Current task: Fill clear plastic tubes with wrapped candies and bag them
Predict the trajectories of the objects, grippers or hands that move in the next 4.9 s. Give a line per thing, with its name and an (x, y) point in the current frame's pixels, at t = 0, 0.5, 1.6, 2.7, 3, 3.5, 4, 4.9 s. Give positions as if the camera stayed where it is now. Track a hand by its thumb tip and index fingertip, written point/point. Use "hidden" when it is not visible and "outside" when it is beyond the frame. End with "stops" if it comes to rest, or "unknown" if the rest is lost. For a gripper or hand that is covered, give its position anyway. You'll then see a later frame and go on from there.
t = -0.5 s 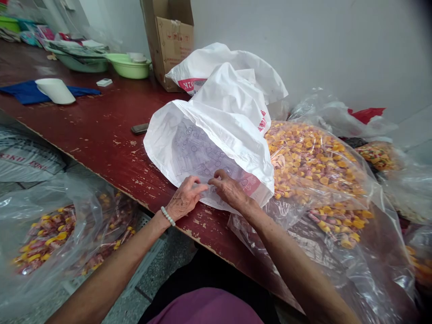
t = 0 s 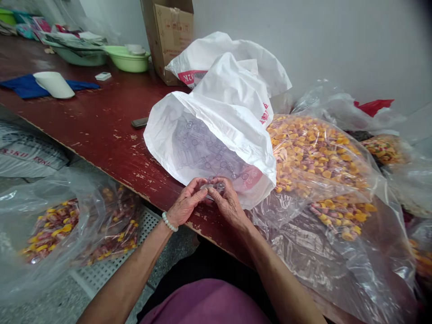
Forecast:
bunch of empty clear plastic tubes: (212, 188) (209, 197) (191, 205) (194, 196) (203, 198) (206, 199) (206, 191) (206, 198)
left hand: (208, 189)/(208, 184) (211, 199)/(213, 192) (193, 210)/(203, 190) (210, 207)/(204, 191) (217, 208)/(210, 190) (219, 208)/(211, 191) (220, 200)/(211, 184) (217, 205)/(213, 189)
right hand: (211, 188)/(212, 182) (211, 204)/(208, 186) (228, 196)/(219, 192) (239, 175)/(234, 170) (222, 201)/(220, 190) (229, 220)/(226, 197) (323, 234)/(320, 227) (311, 219)/(312, 215)

